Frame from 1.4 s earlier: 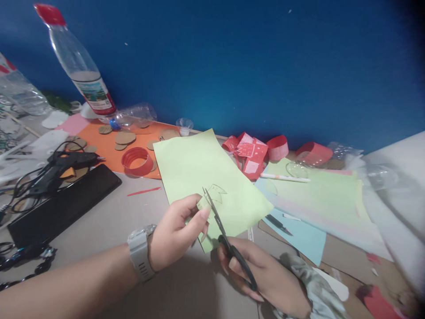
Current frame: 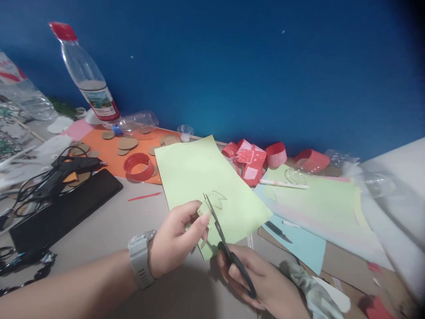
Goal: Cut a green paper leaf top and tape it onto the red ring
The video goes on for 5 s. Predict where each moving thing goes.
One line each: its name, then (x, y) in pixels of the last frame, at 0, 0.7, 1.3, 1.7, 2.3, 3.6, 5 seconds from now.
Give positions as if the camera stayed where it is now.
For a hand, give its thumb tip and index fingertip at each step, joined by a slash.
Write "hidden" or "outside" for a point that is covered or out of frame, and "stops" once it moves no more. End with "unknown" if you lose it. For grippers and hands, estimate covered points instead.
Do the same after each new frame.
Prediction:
left hand: (209, 212)/(202, 234) (211, 210)/(203, 232) (206, 209)/(205, 226) (208, 212)/(198, 231) (209, 212)/(201, 232) stops

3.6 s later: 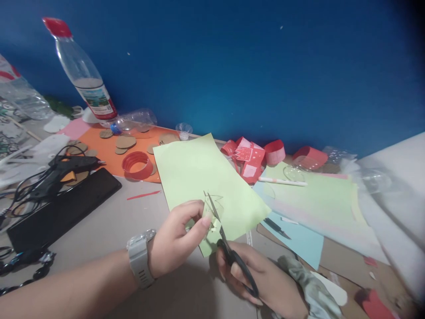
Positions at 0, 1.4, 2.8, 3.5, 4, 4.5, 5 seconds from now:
small green paper piece with leaf outline: (212, 209) (212, 208) (212, 208) (214, 208) (214, 209) (213, 208) (201, 197)
left hand: (211, 212)/(202, 231) (208, 213)/(203, 228) (210, 213)/(204, 228) (212, 212)/(203, 229) (212, 212)/(202, 230) (211, 212)/(202, 230) (198, 201)/(197, 217)

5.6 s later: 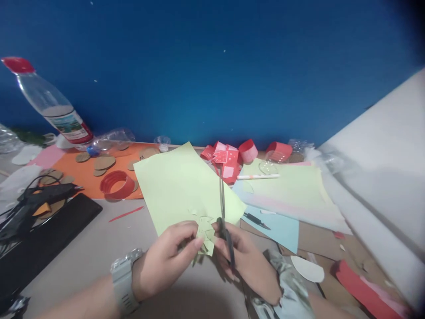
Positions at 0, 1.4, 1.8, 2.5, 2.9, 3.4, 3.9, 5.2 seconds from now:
black-handled scissors: (223, 222) (235, 212) (229, 221) (227, 221) (230, 220) (231, 217) (227, 219) (245, 218)
small green paper piece with leaf outline: (205, 231) (204, 232) (205, 229) (205, 225) (205, 221) (206, 222) (207, 230) (217, 231)
left hand: (206, 236)/(199, 257) (200, 224)/(195, 241) (202, 227)/(191, 242) (203, 228)/(199, 245) (201, 229)/(197, 242) (203, 229)/(196, 245) (200, 223)/(197, 244) (208, 243)/(208, 255)
right hand: (212, 233)/(211, 236) (219, 221)/(219, 230) (211, 236)/(215, 239) (209, 237)/(216, 242) (212, 235)/(217, 240) (213, 228)/(216, 234) (211, 232)/(216, 239) (221, 225)/(225, 231)

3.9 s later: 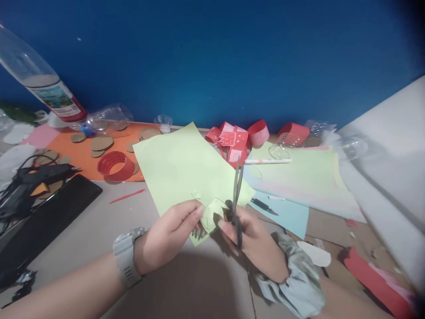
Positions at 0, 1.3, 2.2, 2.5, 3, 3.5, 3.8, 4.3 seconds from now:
black-handled scissors: (234, 204) (255, 202) (221, 208) (219, 211) (215, 225) stops
small green paper piece with leaf outline: (212, 214) (222, 216) (193, 184) (188, 182) (209, 200) (211, 202) stops
left hand: (204, 207)/(201, 227) (214, 228)/(213, 239) (184, 193)/(185, 206) (182, 189)/(184, 204) (198, 203)/(196, 218) (201, 206)/(197, 221) stops
right hand: (217, 216)/(221, 223) (227, 209)/(231, 215) (230, 223)/(211, 232) (231, 225)/(210, 241) (223, 248)/(205, 252) (222, 248)/(208, 251) (214, 248)/(208, 251) (223, 250)/(207, 253)

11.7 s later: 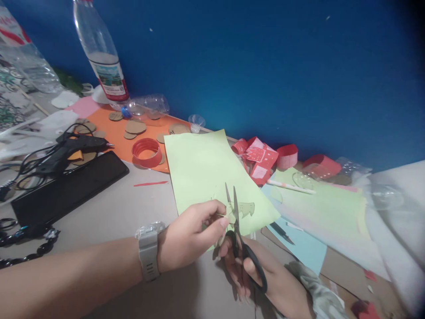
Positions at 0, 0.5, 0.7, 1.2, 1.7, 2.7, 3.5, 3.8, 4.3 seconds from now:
small green paper piece with leaf outline: (239, 211) (238, 210) (239, 211) (238, 210) (238, 209) (237, 209) (236, 208) (238, 208) (228, 190)
left hand: (231, 218)/(225, 229) (230, 218)/(225, 230) (230, 217)/(225, 230) (231, 218)/(226, 229) (232, 217)/(223, 230) (231, 217)/(223, 230) (228, 218)/(219, 231) (229, 218)/(220, 232) (218, 199)/(213, 217)
right hand: (243, 253)/(226, 258) (243, 254)/(224, 259) (243, 255)/(224, 258) (241, 255)/(223, 260) (241, 254)/(224, 260) (240, 255)/(227, 263) (242, 254)/(230, 264) (242, 255)/(229, 263) (231, 270)/(229, 266)

